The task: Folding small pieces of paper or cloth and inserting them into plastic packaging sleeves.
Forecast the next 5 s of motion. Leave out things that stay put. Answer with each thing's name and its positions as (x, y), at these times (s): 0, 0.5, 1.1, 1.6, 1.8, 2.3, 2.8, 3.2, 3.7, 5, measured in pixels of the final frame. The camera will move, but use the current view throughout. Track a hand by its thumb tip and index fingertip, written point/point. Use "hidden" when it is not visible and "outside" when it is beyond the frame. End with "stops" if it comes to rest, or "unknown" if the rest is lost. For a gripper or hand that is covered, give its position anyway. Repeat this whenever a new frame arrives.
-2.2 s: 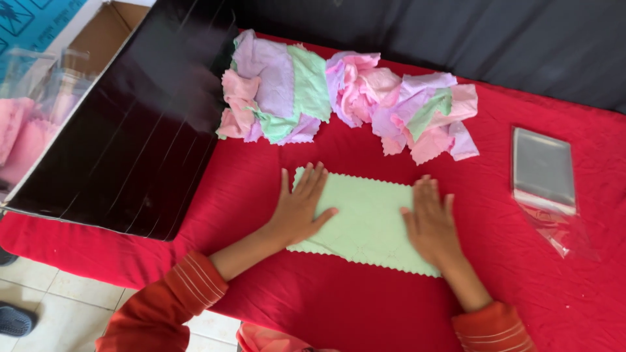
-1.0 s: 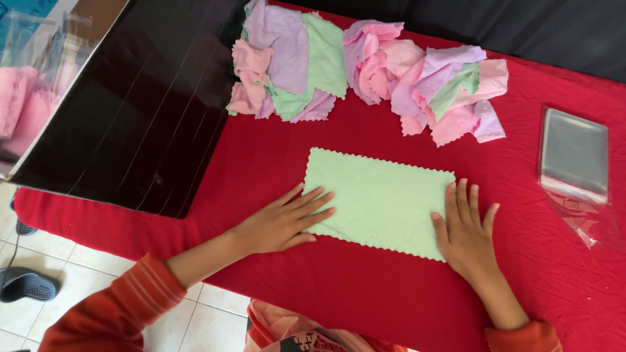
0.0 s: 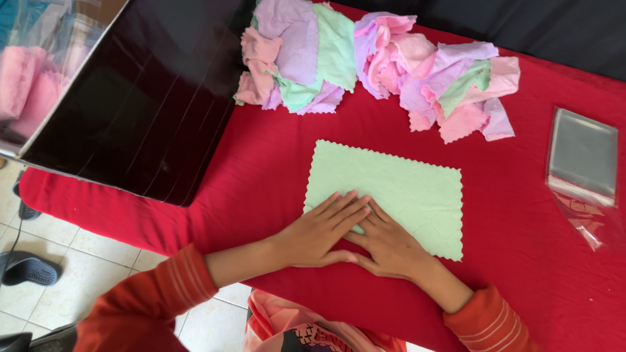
green and pink zigzag-edged cloth set: (384, 198) (385, 199) (386, 199) (384, 199) (384, 199) (387, 198) (387, 201) (381, 199) (386, 199) (411, 206)
left hand: (359, 259)/(368, 210) (361, 270)/(378, 220) (321, 261)/(322, 209) (362, 274)/(371, 220) (342, 272)/(342, 220) (362, 209)/(364, 180) (353, 191)/(346, 150) (321, 148)/(329, 136) (325, 144)/(323, 141) (405, 153)/(406, 143)
right hand: (342, 261)/(335, 234) (370, 250)/(374, 208) (429, 254)/(452, 216) (391, 230)/(401, 195) (433, 224)/(449, 195) (393, 196)/(408, 167) (434, 190)/(448, 166) (424, 189)/(435, 165) (315, 228)/(303, 226) (390, 238)/(388, 237)

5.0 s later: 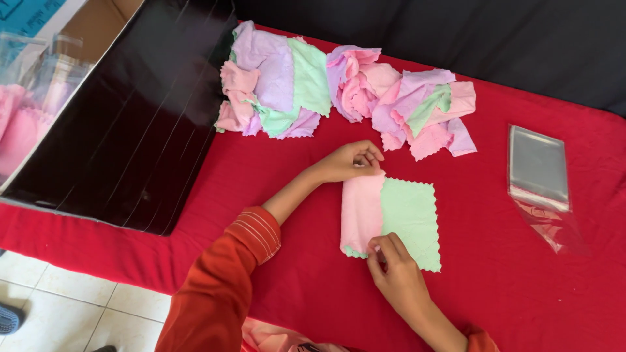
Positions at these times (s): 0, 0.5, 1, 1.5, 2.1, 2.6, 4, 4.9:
left hand: (380, 171)/(381, 162) (374, 178)/(382, 170) (362, 207)/(358, 202) (356, 252)/(354, 238) (346, 244)/(348, 249) (347, 253)/(347, 243) (375, 236)/(369, 181) (404, 264)/(419, 249)
right hand: (372, 253)/(369, 252) (374, 256)/(369, 250) (388, 233)/(384, 224) (360, 214)/(356, 187) (359, 214)/(357, 185) (363, 210)/(357, 183) (427, 185)/(425, 179) (431, 186)/(432, 183)

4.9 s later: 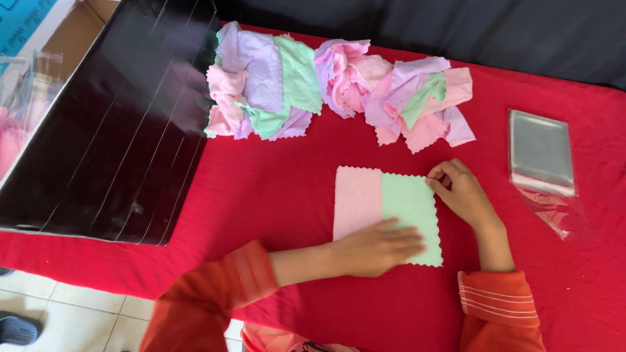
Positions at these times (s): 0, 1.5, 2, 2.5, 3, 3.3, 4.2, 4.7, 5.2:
green and pink zigzag-edged cloth set: (386, 215) (362, 216) stops
left hand: (406, 264)/(420, 247) (346, 255)/(346, 254) (335, 245)/(335, 256) (349, 217)/(351, 187) (358, 236)/(350, 181) (361, 249)/(350, 181) (336, 229)/(342, 220) (338, 222)/(340, 220) (335, 236)/(343, 217)
right hand: (429, 182)/(431, 179) (348, 168)/(344, 159) (340, 170)/(339, 168) (359, 195)/(359, 170) (358, 207)/(373, 178) (358, 224)/(373, 191) (392, 238)/(384, 231) (389, 234)/(381, 228) (381, 236)/(374, 225)

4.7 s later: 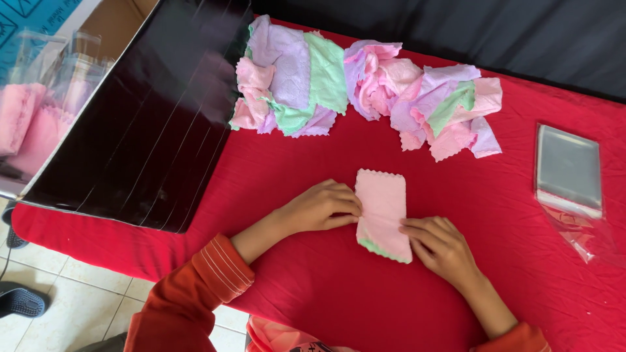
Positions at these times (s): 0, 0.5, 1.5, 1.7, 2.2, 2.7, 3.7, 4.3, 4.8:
green and pink zigzag-edged cloth set: (382, 215) (381, 219) (388, 205) (386, 204) (385, 205) (385, 204) (384, 213) (415, 201) (391, 217)
left hand: (358, 221)/(359, 220) (354, 235)/(363, 217) (368, 199)/(364, 200) (368, 192)/(364, 190) (371, 187)/(357, 187) (388, 206)/(388, 185) (373, 210)/(374, 185) (387, 211)/(381, 176) (381, 211)/(389, 189)
right hand: (408, 238)/(400, 231) (399, 239)/(393, 227) (417, 213)/(408, 218) (414, 208)/(409, 215) (407, 206)/(415, 181) (368, 225)/(384, 189) (381, 244)/(401, 188) (416, 210)/(432, 203) (398, 230)/(407, 201)

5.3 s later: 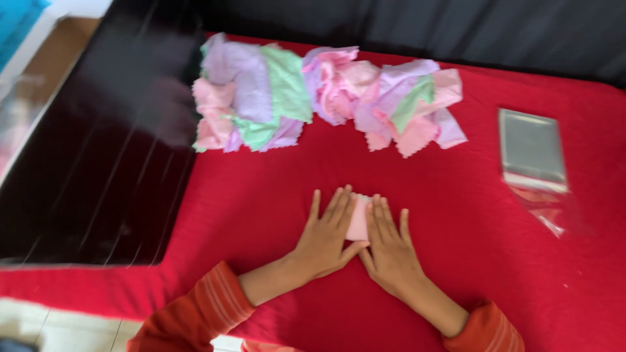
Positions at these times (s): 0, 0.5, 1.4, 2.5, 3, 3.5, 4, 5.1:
green and pink zigzag-edged cloth set: (358, 218) (378, 220) (378, 216) (370, 218) (365, 233) (365, 233) (365, 233) (358, 224)
clear plastic sleeve: hidden hidden (531, 162) (571, 206) (449, 259) (407, 247) (418, 212) (296, 206)
left hand: (367, 242)/(356, 197) (377, 252)/(375, 201) (383, 266)/(390, 220) (383, 268)/(387, 219) (405, 246)/(416, 187) (407, 235)/(412, 232) (392, 221)/(404, 208) (307, 215)/(302, 210)
right hand: (359, 244)/(369, 206) (474, 214)/(463, 198) (541, 204)/(537, 189) (616, 223)/(612, 224) (492, 243)/(478, 252) (458, 239)/(435, 213) (440, 217)/(438, 172) (364, 216)/(371, 200)

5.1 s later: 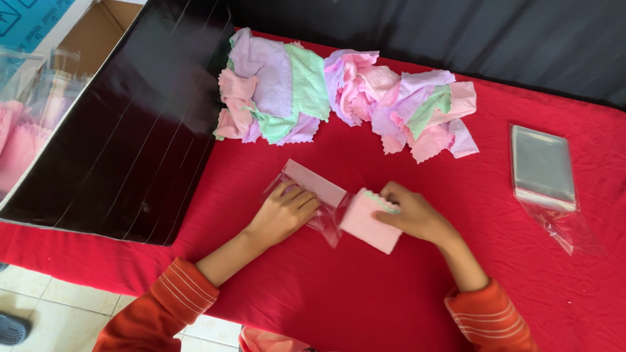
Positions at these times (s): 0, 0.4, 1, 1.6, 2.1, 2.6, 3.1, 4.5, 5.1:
green and pink zigzag-edged cloth set: (373, 221) (396, 204) (360, 230) (353, 220) (353, 209) (353, 209) (354, 208) (368, 202) (371, 209)
clear plastic sleeve: (308, 200) (311, 203) (306, 201) (302, 195) (307, 192) (307, 189) (309, 191) (349, 160) (371, 169)
left hand: (318, 210)/(314, 205) (332, 233)/(318, 205) (327, 226)/(319, 202) (328, 215)/(325, 200) (322, 217)/(315, 213) (333, 226)/(323, 217) (332, 220)/(326, 215) (355, 228)/(336, 189) (356, 214)/(353, 206)
right hand: (375, 216)/(382, 200) (404, 204)/(404, 164) (369, 229)/(361, 219) (364, 222)/(355, 206) (364, 213)/(360, 196) (359, 219)/(359, 196) (350, 228)/(348, 217) (379, 192)/(385, 170) (385, 196)/(386, 197)

